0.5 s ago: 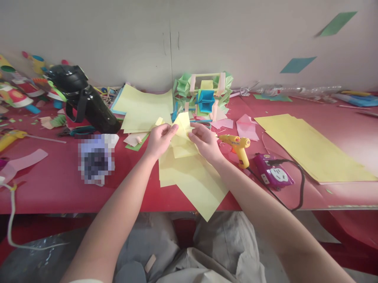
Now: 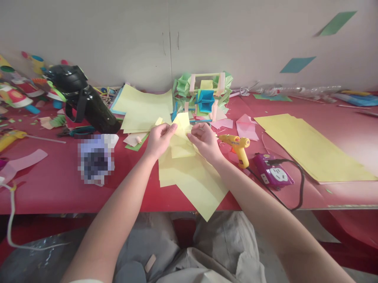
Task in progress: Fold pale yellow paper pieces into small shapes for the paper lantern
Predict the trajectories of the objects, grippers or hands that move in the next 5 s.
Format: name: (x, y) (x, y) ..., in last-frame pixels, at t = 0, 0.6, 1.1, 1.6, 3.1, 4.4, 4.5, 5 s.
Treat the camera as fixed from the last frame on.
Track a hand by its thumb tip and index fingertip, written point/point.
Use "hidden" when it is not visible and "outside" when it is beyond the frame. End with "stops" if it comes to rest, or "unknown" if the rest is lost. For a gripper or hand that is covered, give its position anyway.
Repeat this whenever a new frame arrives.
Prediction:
small pale yellow paper piece: (182, 134) (183, 135) (174, 124) (188, 131) stops
left hand: (178, 124)/(168, 137) (186, 139)/(181, 128) (170, 128)/(160, 114) (189, 137)/(186, 128) (190, 140)/(181, 142) (191, 140)/(188, 140) (192, 141)/(189, 139) (189, 137)/(190, 139)
right hand: (188, 134)/(194, 130) (191, 132)/(190, 130) (185, 138)/(183, 138) (186, 132)/(187, 137) stops

